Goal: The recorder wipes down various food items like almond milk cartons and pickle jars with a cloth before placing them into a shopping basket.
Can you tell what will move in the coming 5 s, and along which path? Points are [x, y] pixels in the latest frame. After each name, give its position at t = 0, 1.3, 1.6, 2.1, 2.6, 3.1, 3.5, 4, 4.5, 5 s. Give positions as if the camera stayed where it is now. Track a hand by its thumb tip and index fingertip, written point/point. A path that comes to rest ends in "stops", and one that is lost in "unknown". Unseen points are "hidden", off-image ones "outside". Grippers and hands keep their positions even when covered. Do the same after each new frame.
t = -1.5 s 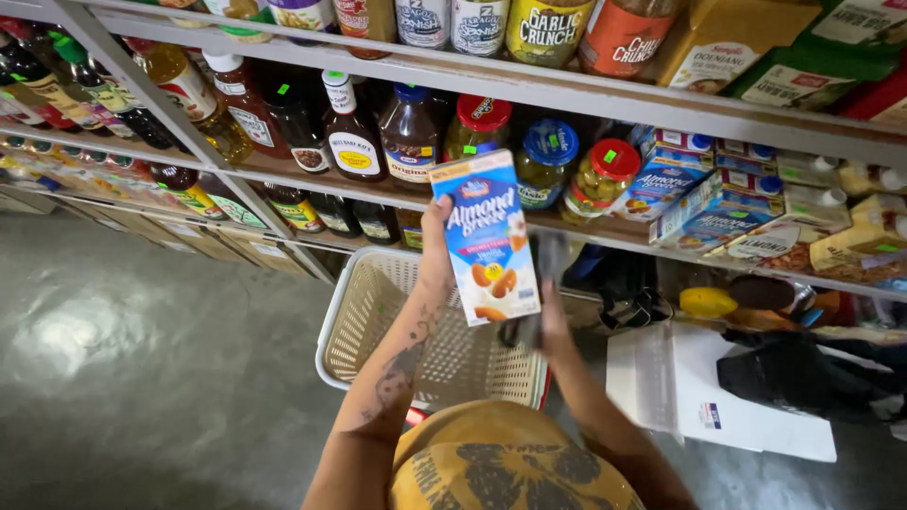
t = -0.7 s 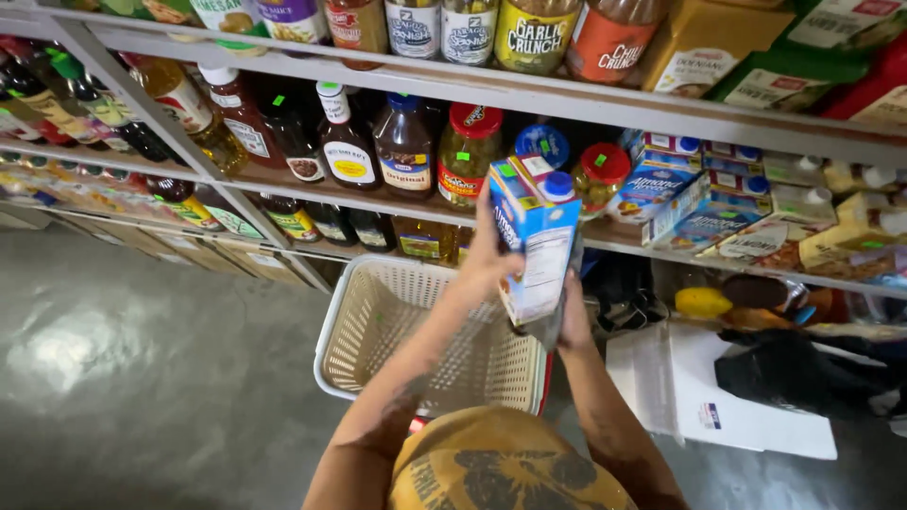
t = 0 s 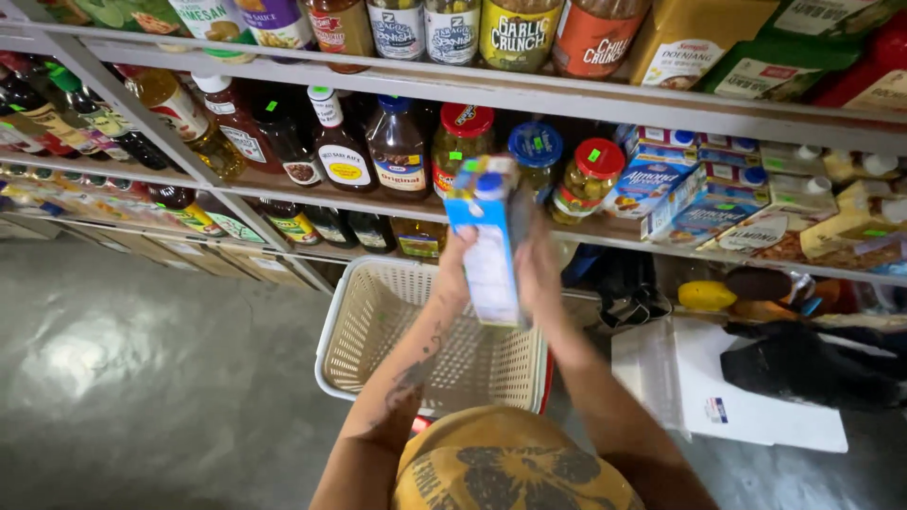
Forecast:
blue Almond Breeze carton: [486, 244] [494, 238] [495, 236] [491, 242] [509, 249] [522, 276] [490, 250] [496, 248] [513, 257] [512, 218]
gray cloth: [522, 227] [516, 179] [492, 264] [495, 263] [519, 344] [579, 239] [510, 271] [524, 304] [567, 261] [549, 299]
left hand: [470, 227]/[474, 209] [466, 195]/[482, 189] [471, 198]/[480, 204] [469, 203]/[470, 205] [480, 213]/[490, 189] [532, 262]/[515, 223] [479, 227]/[487, 217] [489, 223]/[479, 208] [501, 240]/[497, 206] [526, 264]/[489, 201]
right hand: [519, 235]/[526, 199] [510, 219]/[516, 222] [485, 305]/[471, 262] [488, 285]/[477, 253] [561, 265]/[509, 265] [563, 251]/[550, 242] [506, 287]/[525, 237] [548, 235]/[518, 243] [555, 200]/[537, 180] [558, 253]/[538, 237]

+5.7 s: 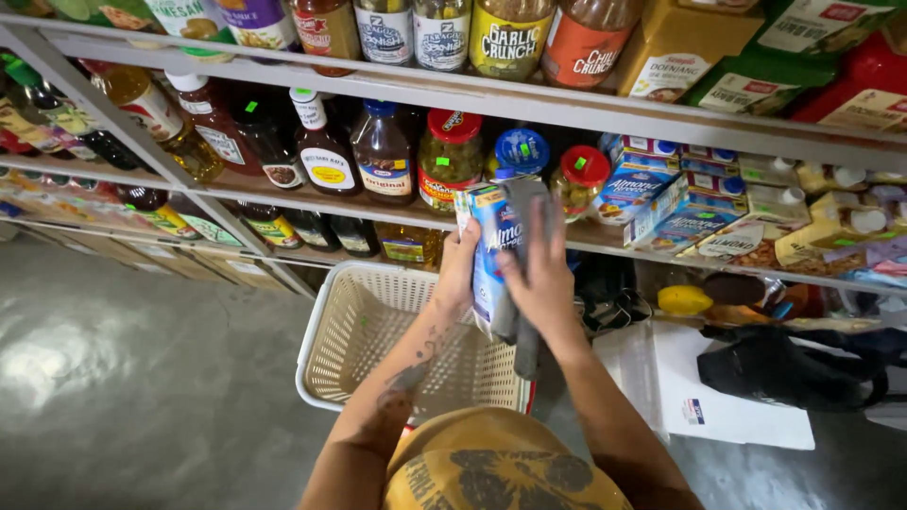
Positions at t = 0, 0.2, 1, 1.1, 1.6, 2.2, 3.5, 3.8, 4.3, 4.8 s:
blue Almond Breeze carton: [490, 248] [518, 259] [521, 277] [509, 258] [486, 226] [512, 262] [643, 279] [633, 255] [637, 230] [648, 197]
gray cloth: [522, 262] [518, 338] [565, 226] [524, 341] [516, 303] [570, 208] [694, 271] [673, 245] [683, 244] [638, 265]
left hand: [474, 211]/[482, 228] [500, 228]/[491, 202] [535, 248]/[513, 224] [514, 229]/[488, 204] [472, 236]/[439, 203] [486, 215]/[479, 204] [638, 327]/[626, 247] [603, 268]/[616, 215] [623, 251]/[619, 204] [599, 255]/[592, 223]
right hand: [500, 250]/[536, 198] [515, 284]/[535, 258] [571, 248]/[558, 240] [547, 267]/[518, 260] [580, 239]/[532, 223] [588, 203]/[580, 202] [640, 313]/[694, 263] [635, 272]/[693, 243] [680, 256]/[693, 246] [631, 278]/[652, 240]

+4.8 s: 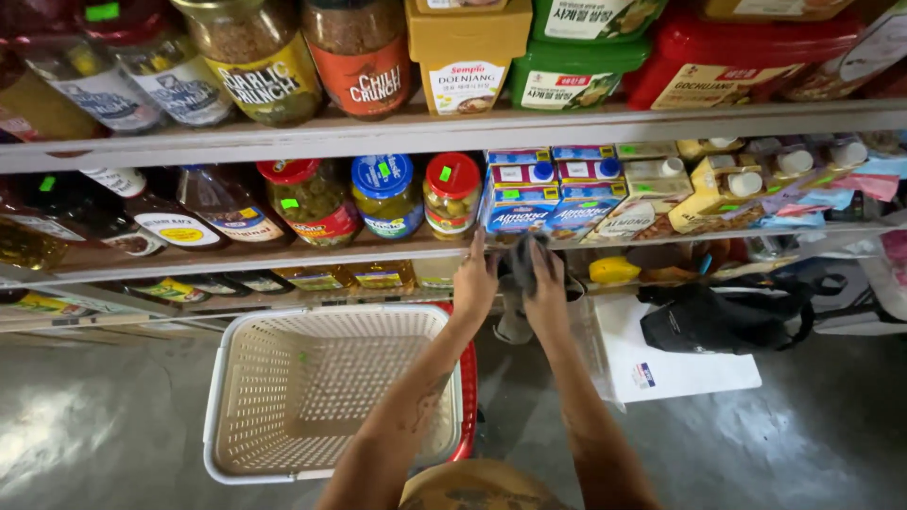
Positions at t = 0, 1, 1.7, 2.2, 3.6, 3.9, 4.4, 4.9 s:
gray cloth: [527, 265] [467, 274] [448, 283] [442, 358] [421, 388] [415, 204] [422, 225] [406, 315]
olive jar with red lid: [451, 195] [451, 195] [446, 225] [399, 299] [405, 379] [368, 372] stops
pickle jar with blue lid: [387, 195] [387, 195] [387, 195] [387, 195] [387, 195] [387, 195] [381, 171] [366, 255]
left hand: [494, 258]/[481, 227] [446, 244]/[435, 228] [415, 235]/[440, 237] [355, 314]/[408, 311] [421, 349]/[416, 348] [357, 209]/[374, 204] [363, 179]/[401, 197] [313, 279]/[359, 256]
right hand: [525, 278]/[533, 240] [462, 232]/[471, 215] [444, 251]/[455, 203] [419, 343]/[434, 304] [421, 357]/[424, 360] [402, 162]/[412, 152] [381, 196]/[401, 136] [394, 304]/[414, 236]

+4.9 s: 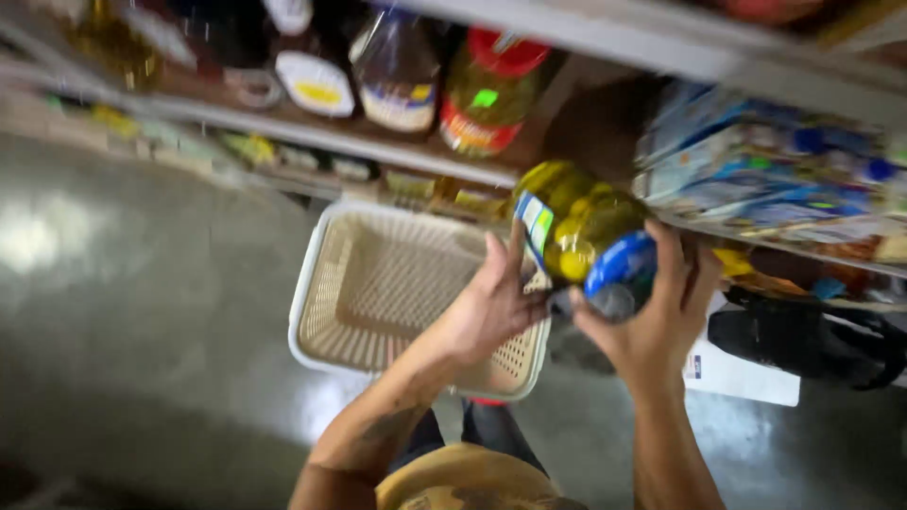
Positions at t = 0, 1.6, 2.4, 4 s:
gray cloth: [598, 312] [463, 333] [580, 147] [543, 134]
pickle jar with blue lid: [584, 234] [443, 291] hidden hidden
left hand: [496, 238]/[536, 217] [439, 294]/[443, 300] [567, 186]/[553, 177] [532, 172]/[530, 181]
right hand: [574, 289]/[650, 226] [452, 303]/[463, 271] [558, 167]/[564, 167] [535, 145]/[555, 117]

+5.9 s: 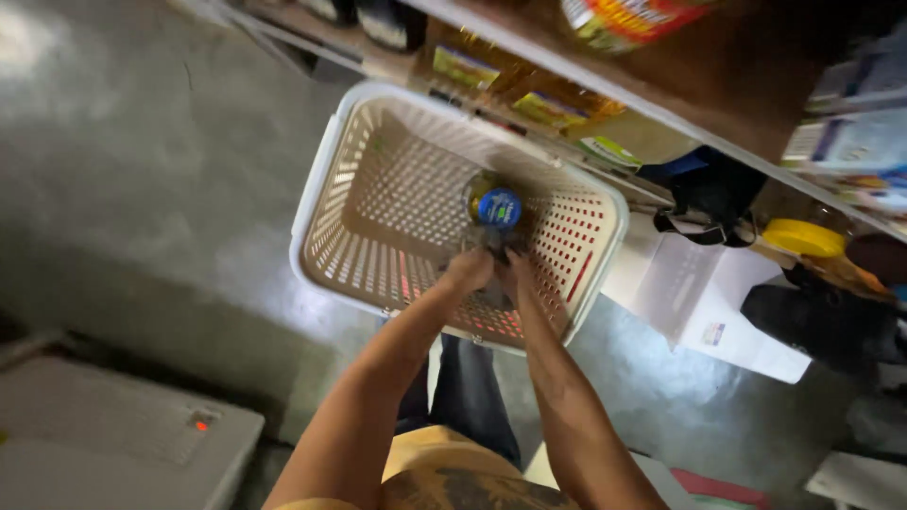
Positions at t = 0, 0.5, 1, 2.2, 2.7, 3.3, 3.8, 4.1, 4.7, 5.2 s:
gray cloth: [493, 272] [476, 237] [504, 273] outside outside [681, 310] outside [779, 335] [730, 338] [767, 251]
olive jar with red lid: hidden hidden [481, 261] [759, 368] [740, 330] [820, 372] [723, 352] [760, 358] outside [819, 428]
left hand: [492, 258]/[491, 266] [468, 257]/[462, 271] [453, 281]/[459, 233] [696, 372]/[684, 194] [704, 337]/[663, 170] [734, 365]/[682, 158] [721, 315]/[694, 177] [729, 323]/[688, 167] outside/[790, 153] [792, 370]/[749, 192]
right hand: [506, 248]/[510, 245] [474, 244]/[518, 230] [502, 302]/[538, 259] outside outside [770, 254]/[705, 209] outside [751, 389]/[815, 302] [851, 300]/[783, 244] [818, 274]/[807, 214]

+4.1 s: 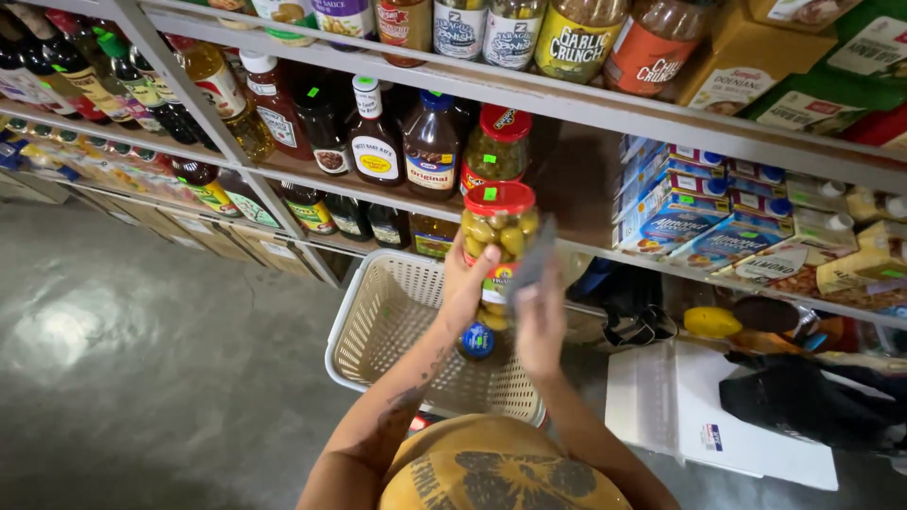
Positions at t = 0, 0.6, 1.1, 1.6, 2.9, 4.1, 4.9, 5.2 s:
gray cloth: [533, 265] [546, 295] [557, 259] [525, 332] [520, 327] [532, 327] [564, 292] [517, 320]
olive jar with red lid: [497, 252] [519, 243] [514, 263] [515, 259] [532, 258] [525, 249] [525, 249] [521, 241]
left hand: [496, 253]/[485, 219] [542, 269]/[490, 197] [517, 259]/[498, 216] [501, 258]/[504, 218] [522, 241]/[508, 189] [506, 240]/[494, 211] [518, 249]/[508, 211] [524, 289]/[490, 201]
right hand: [526, 285]/[548, 254] [568, 254]/[546, 246] [569, 256]/[573, 243] [542, 288]/[534, 251] [569, 264]/[537, 255] [572, 253]/[544, 239] [566, 248]/[555, 250] [560, 254]/[533, 261]

